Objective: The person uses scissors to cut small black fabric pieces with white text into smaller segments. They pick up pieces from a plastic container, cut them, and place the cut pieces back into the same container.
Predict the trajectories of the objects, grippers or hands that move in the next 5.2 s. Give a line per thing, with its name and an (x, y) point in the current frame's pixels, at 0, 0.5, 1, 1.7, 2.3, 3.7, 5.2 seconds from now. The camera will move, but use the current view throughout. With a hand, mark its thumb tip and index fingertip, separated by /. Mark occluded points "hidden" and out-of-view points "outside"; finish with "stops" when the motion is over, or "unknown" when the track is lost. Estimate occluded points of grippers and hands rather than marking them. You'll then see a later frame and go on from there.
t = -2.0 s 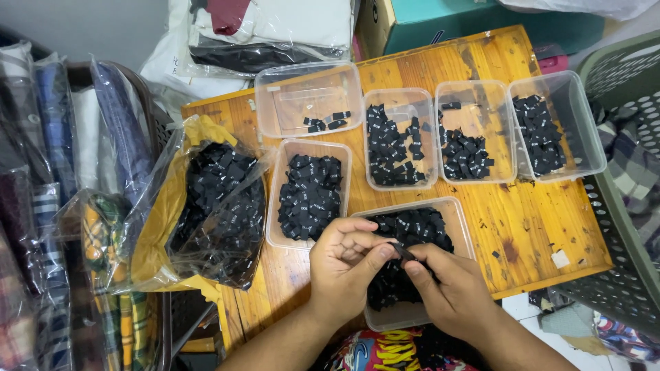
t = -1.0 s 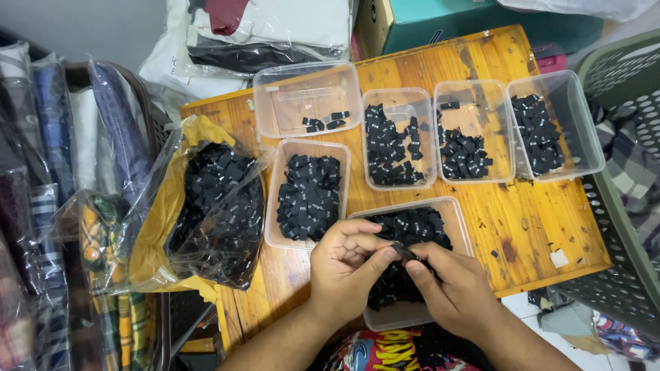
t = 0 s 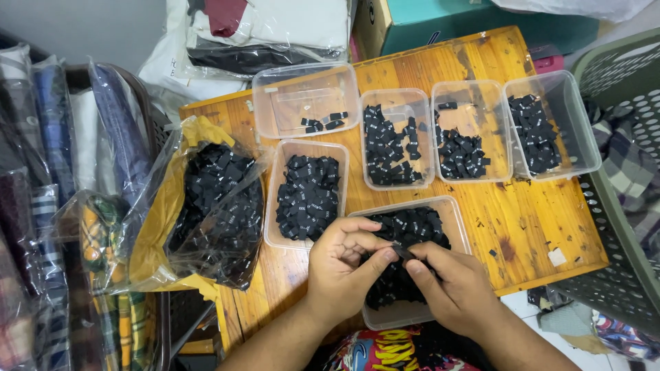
black thread snips: (409, 257) (409, 254) (474, 212) (399, 246) (410, 233) (399, 286) (402, 242)
left hand: (391, 251)/(378, 228) (392, 250)/(378, 225) (329, 200)/(329, 194) (348, 213)/(359, 213) (345, 211)/(356, 210) (334, 204)/(343, 206) (337, 209)/(348, 211)
right hand: (415, 264)/(408, 261) (413, 260)/(408, 257) (479, 227)/(456, 225) (401, 256)/(404, 241) (411, 241)/(413, 232) (398, 289)/(404, 281) (383, 247)/(381, 243)

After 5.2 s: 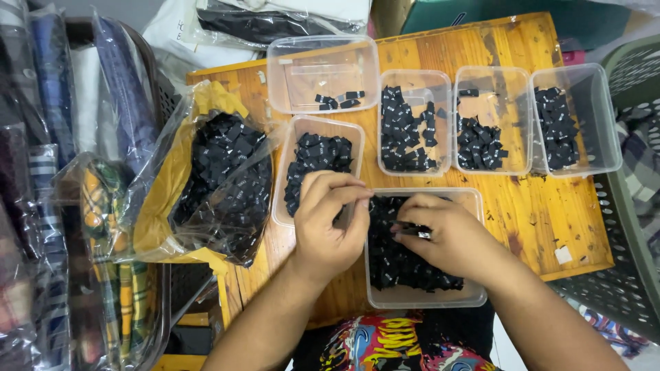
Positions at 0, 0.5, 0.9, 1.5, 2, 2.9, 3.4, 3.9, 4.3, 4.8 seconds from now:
black thread snips: (418, 231) (445, 229) (451, 228) (446, 228) (456, 225) (451, 237) (461, 234) (460, 236) (464, 237) (465, 240)
small black fabric label: (396, 231) (408, 226) (405, 223) (407, 233) (413, 229) (415, 235) (415, 229) (414, 233) stops
left hand: (360, 193)/(373, 195) (403, 229)/(410, 214) (401, 230)/(402, 205) (415, 241)/(418, 211) (404, 233)/(404, 202) (413, 233)/(415, 218) (415, 236)/(414, 223) (411, 237)/(410, 231) (416, 242)/(414, 238) (414, 243)/(414, 234)
right hand: (397, 234)/(396, 231) (406, 249)/(411, 242) (416, 249)/(412, 229) (411, 238)/(412, 238) (422, 229)/(416, 231) (411, 243)/(407, 232) (418, 242)/(431, 225) (418, 241)/(423, 232) (424, 239)/(422, 237) (425, 237)/(423, 237)

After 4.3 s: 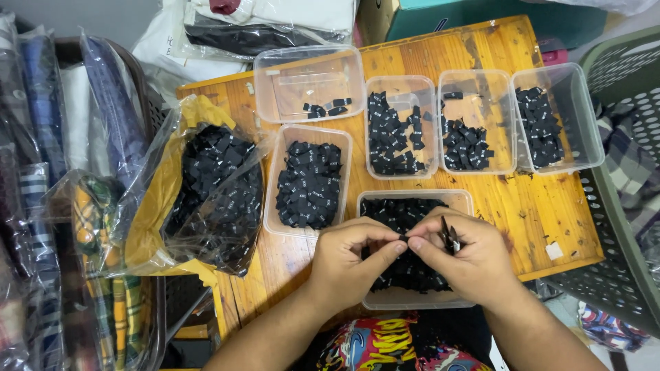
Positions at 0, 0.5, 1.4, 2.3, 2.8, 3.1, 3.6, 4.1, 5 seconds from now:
black thread snips: (450, 237) (451, 240) (450, 236) (448, 237) (445, 235) (438, 223) (408, 242) (399, 249) (397, 247)
small black fabric label: (404, 239) (404, 238) (404, 238) (403, 239) (402, 235) (390, 232) stops
left hand: (403, 244)/(401, 240) (401, 244)/(401, 236) (399, 245)/(399, 236) (398, 242)/(400, 239) (398, 241)/(400, 235) (386, 237)/(387, 230) (380, 233)/(377, 227) (384, 237)/(382, 232) (384, 238)/(381, 232)
right hand: (411, 240)/(409, 238) (412, 239)/(410, 238) (411, 239)/(409, 237) (409, 241)/(407, 239) (407, 238)/(405, 240) (430, 233)/(406, 222) (414, 249)/(388, 241) (406, 253)/(393, 257) (403, 254)/(393, 257)

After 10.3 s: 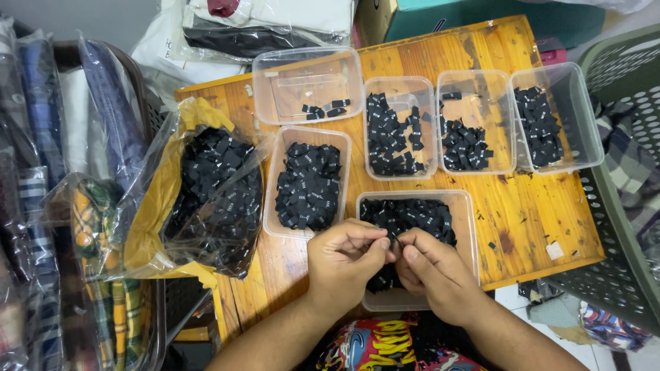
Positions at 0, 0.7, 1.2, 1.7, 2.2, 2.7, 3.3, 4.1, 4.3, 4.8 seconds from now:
black thread snips: (398, 244) (397, 245) (396, 244) (396, 244) (396, 244) (396, 244) (400, 241) (439, 247) (441, 247) (437, 231)
small black fabric label: (391, 238) (391, 238) (390, 237) (391, 238) (391, 238) (391, 239) (392, 238) (406, 248) (407, 250) (398, 238)
left hand: (387, 241)/(385, 236) (388, 241)/(385, 236) (387, 240)/(385, 235) (388, 240)/(385, 235) (387, 240)/(385, 235) (387, 241)/(388, 236) (388, 242)/(389, 236) (400, 254)/(395, 225) (402, 256)/(397, 230) (401, 255)/(394, 244)
right hand: (410, 250)/(395, 264) (407, 249)/(396, 264) (405, 251)/(394, 264) (404, 251)/(395, 264) (405, 250)/(391, 263) (406, 251)/(395, 264) (409, 246)/(397, 263) (412, 253)/(408, 245) stops

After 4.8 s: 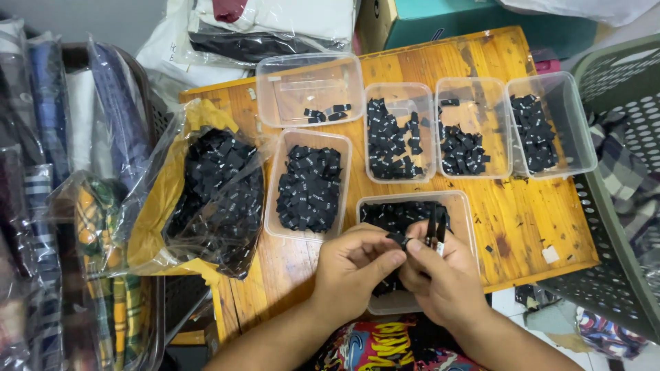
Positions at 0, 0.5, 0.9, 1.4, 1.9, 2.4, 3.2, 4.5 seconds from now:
black thread snips: (436, 233) (454, 249) (438, 273) (444, 242) (444, 247) (443, 240) (439, 241) (401, 252)
small black fabric label: (398, 239) (406, 253) (403, 271) (401, 250) (397, 242) (390, 244) (399, 244) (392, 241)
left hand: (401, 255)/(394, 245) (400, 259)/(395, 261) (397, 271)/(392, 281) (400, 262)/(397, 237) (394, 249)/(394, 237) (387, 249)/(383, 235) (398, 251)/(398, 243) (389, 243)/(390, 243)
right hand: (411, 241)/(411, 246) (420, 255)/(417, 244) (405, 278)/(405, 264) (411, 251)/(413, 251) (408, 249)/(410, 249) (408, 249)/(403, 237) (406, 247)/(409, 251) (404, 262)/(394, 262)

